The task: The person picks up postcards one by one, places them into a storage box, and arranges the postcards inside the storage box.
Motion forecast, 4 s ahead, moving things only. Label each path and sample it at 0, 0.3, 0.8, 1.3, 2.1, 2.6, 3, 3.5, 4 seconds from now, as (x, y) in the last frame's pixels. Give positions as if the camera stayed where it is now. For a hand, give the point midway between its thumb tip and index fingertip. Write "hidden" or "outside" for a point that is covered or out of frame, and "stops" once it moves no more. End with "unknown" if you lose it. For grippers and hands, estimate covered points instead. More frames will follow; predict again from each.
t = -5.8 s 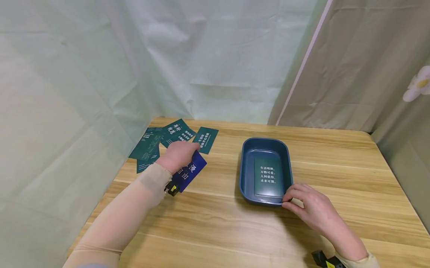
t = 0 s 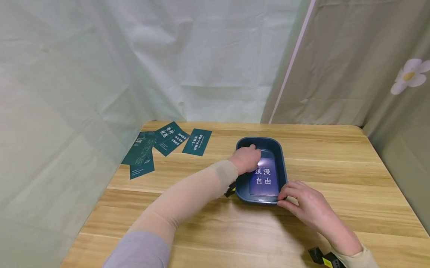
left hand: (250, 159) (250, 159) (251, 159) (253, 161) (255, 164) (255, 162) (253, 149) (227, 135) (207, 137)

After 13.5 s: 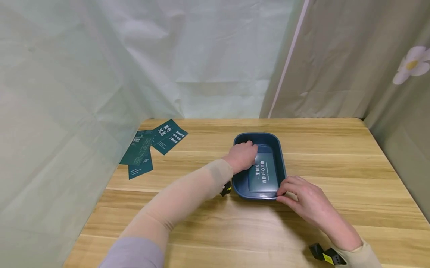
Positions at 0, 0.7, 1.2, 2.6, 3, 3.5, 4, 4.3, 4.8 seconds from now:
left hand: (248, 155) (253, 161) (254, 161) (254, 162) (255, 161) (250, 141) (229, 134) (212, 133) (188, 135)

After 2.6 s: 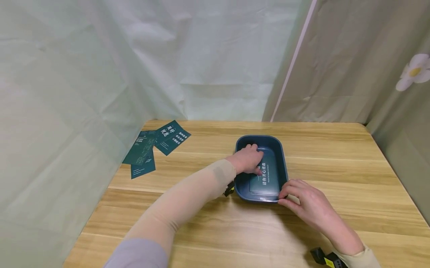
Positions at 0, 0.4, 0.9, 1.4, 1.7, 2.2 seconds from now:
left hand: (256, 165) (257, 164) (252, 144) (231, 136) (215, 135) (191, 136)

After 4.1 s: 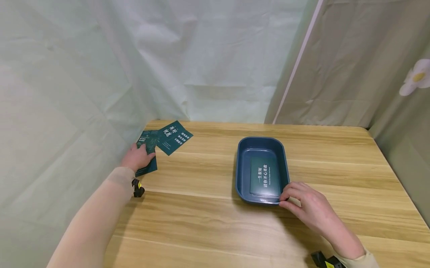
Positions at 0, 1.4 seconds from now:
green postcard with faint line drawing: (144, 147) (165, 152)
left hand: (140, 150) (162, 156)

